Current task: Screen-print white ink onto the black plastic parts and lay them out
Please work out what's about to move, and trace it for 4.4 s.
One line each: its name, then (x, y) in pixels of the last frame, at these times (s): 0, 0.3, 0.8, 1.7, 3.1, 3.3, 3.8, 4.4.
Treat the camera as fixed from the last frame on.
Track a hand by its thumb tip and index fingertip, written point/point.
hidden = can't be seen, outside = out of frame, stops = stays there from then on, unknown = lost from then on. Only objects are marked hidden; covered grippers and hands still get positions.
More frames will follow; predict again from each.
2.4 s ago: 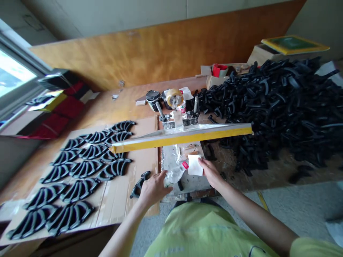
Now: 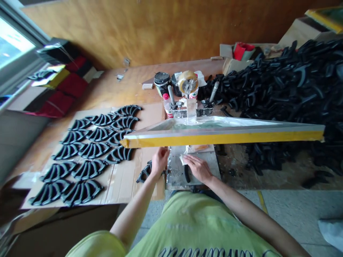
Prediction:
white wiping cloth: (184, 159) (185, 161) (191, 164) (222, 147) (200, 156) (199, 156) (202, 157) (202, 159)
curved black plastic part: (187, 173) (186, 172) (185, 170) hidden (146, 176) (146, 176) (144, 178) (143, 168)
right hand: (190, 164)/(182, 159) (190, 168)/(181, 163) (196, 169)/(186, 167) (226, 143)/(225, 141) (200, 151)/(200, 148) (199, 152)/(200, 150) (201, 153)/(203, 151) (202, 153)/(202, 152)

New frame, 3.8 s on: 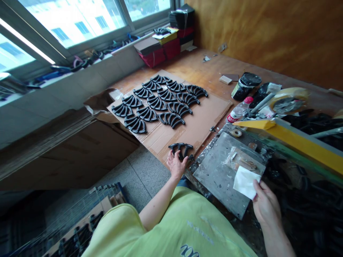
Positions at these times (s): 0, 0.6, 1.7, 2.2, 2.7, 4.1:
yellow-edged printing screen frame: (292, 139) (292, 139) (292, 139) (292, 139) (292, 139) (253, 178)
curved black plastic part: (174, 150) (178, 142) hidden hidden hidden hidden
left hand: (186, 157)/(180, 151) (186, 152)/(185, 150) (194, 158)/(190, 153) (198, 157)/(194, 152) (205, 153)/(202, 149) (237, 140)/(233, 145)
right hand: (253, 179)/(250, 178) (253, 180)/(249, 178) (301, 144)/(297, 141) (294, 181)/(288, 174) (306, 216)/(296, 210) (299, 185)/(290, 175)

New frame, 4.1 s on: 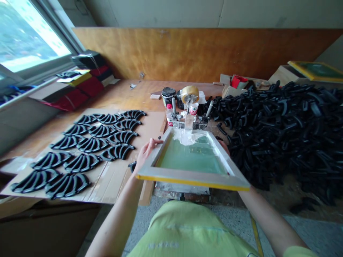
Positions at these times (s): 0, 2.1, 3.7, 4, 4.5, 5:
yellow-edged printing screen frame: (190, 158) (195, 135) (188, 162) (187, 165) stops
small wooden squeegee: (189, 123) (189, 123) (189, 123) (190, 130) (191, 146) (187, 129)
left hand: (155, 141)/(162, 144) (159, 131)/(164, 130) (154, 149)/(162, 149) (165, 163)/(163, 156) (165, 163)/(164, 157) (159, 156)/(161, 152)
right hand: (216, 144)/(212, 141) (200, 150)/(199, 146) (214, 144)/(209, 142) (193, 134)/(192, 127) (192, 151)/(189, 152) (189, 131)/(187, 121)

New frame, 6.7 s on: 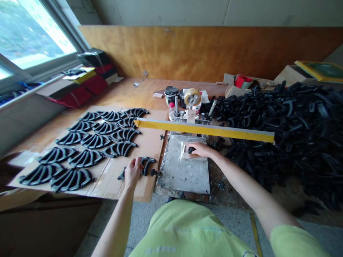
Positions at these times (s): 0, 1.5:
yellow-edged printing screen frame: (197, 130) (190, 161)
left hand: (139, 158)/(142, 162) (156, 151)/(162, 151)

